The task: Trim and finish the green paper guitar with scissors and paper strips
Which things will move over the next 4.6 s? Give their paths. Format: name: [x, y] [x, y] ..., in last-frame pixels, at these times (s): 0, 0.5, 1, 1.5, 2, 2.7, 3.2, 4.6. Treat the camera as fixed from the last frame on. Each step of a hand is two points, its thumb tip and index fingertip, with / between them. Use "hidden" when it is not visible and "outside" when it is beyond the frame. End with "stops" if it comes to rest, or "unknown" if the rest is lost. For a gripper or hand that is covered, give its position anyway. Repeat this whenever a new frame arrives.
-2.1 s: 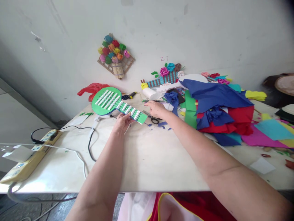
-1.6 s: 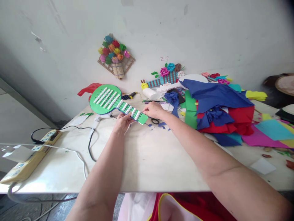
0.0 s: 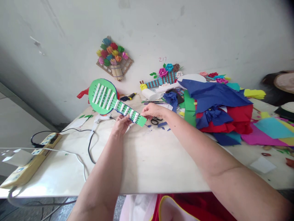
green paper guitar: [112, 102] [110, 104] [110, 104] [111, 103] [112, 103] [110, 106] [110, 102] [134, 101]
left hand: [130, 115]/[129, 114] [129, 115]/[128, 114] [130, 115]/[128, 113] [132, 114]/[130, 113] [132, 115]/[131, 113] [129, 114]/[128, 113] [132, 115]/[130, 113] [138, 122]/[140, 116]
right hand: [140, 116]/[142, 118] [146, 110]/[149, 112] [147, 111]/[146, 112] [142, 113]/[141, 115] [143, 114]/[143, 115] [150, 110]/[149, 108] [148, 109]/[148, 110] [142, 110]/[141, 111]

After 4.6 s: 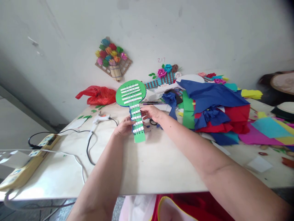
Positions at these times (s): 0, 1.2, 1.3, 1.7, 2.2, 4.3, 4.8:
green paper guitar: [133, 102] [148, 98] [150, 96] [150, 96] [149, 97] [149, 96] [149, 93]
left hand: [136, 123]/[139, 116] [134, 115]/[134, 112] unknown
right hand: [141, 110]/[140, 112] [146, 107]/[147, 108] [146, 107]/[147, 108] [144, 108]/[145, 110] [142, 110]/[143, 111] [138, 114]/[141, 117] [140, 113]/[141, 115]

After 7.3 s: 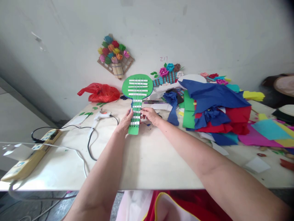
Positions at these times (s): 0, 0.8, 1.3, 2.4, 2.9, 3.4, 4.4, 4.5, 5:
left hand: [134, 110]/[136, 109] [130, 108]/[137, 109] [132, 108]/[138, 108] [132, 108]/[138, 107] [128, 107]/[136, 106] [126, 107]/[135, 107] [122, 108]/[134, 108] stops

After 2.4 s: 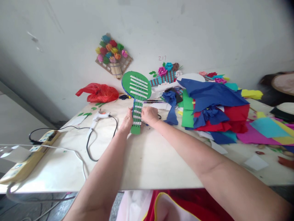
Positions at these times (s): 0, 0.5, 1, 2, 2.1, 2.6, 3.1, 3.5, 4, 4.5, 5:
green paper guitar: [137, 94] [135, 94] [134, 95] [132, 96] [133, 95] [134, 95] stops
left hand: [130, 107]/[137, 106] [127, 107]/[135, 106] [125, 107]/[134, 107] [121, 108]/[133, 107] [121, 108]/[133, 108] [123, 108]/[134, 108] [121, 109]/[136, 111] [120, 110]/[135, 110] [120, 110]/[137, 111] [121, 108]/[134, 109] [122, 108]/[135, 109]

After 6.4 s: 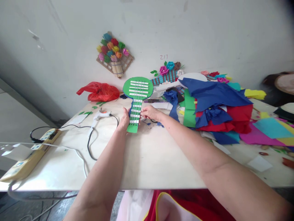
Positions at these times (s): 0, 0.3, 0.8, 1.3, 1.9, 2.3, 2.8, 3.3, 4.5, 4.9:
right hand: [141, 114]/[143, 116] [142, 113]/[143, 115] [141, 115]/[141, 117] [141, 115]/[142, 117] [144, 111]/[144, 112] [141, 115]/[140, 118] [141, 114]/[141, 117] [143, 111]/[143, 114] [147, 110]/[144, 111] [143, 109]/[143, 111]

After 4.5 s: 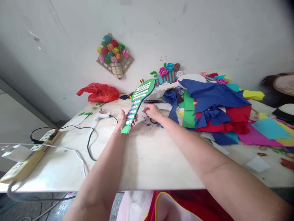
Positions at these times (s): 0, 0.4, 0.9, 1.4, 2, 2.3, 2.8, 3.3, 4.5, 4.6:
green paper guitar: [139, 99] [139, 98] [141, 97] [143, 97] [129, 93] [128, 93] [113, 97] [114, 103] [117, 102] [117, 102]
left hand: [121, 109]/[136, 111] [121, 109]/[134, 111] [122, 109]/[135, 112] [126, 108]/[140, 112] [124, 108]/[134, 109] [124, 109]/[134, 110] [120, 107]/[128, 106] [127, 110]/[126, 108] [131, 114]/[131, 114] [130, 113]/[131, 114]
right hand: [146, 111]/[143, 111] [143, 109]/[143, 112] [136, 114]/[136, 115] [139, 113]/[140, 114] [138, 112]/[140, 117] [137, 111]/[139, 121] [134, 119]/[136, 122] [141, 114]/[144, 117] stops

